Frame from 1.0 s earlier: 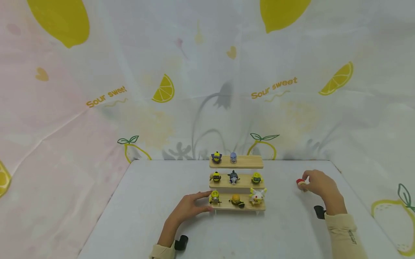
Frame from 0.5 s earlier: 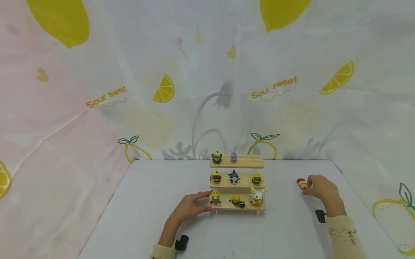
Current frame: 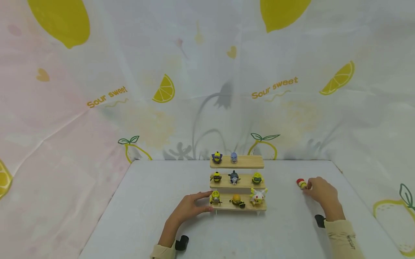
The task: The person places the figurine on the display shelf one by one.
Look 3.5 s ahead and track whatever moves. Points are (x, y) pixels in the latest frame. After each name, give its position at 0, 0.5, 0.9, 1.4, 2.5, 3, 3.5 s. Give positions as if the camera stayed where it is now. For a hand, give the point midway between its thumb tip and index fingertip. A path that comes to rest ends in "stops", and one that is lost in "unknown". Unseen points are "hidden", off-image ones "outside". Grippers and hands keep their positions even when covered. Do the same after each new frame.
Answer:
small figurine with red hat: (302, 184) (303, 187) (303, 188) (298, 181) (263, 159) (256, 158) (254, 158)
right hand: (305, 192) (304, 186) (304, 185) (298, 178) (266, 154) (256, 154) (253, 154)

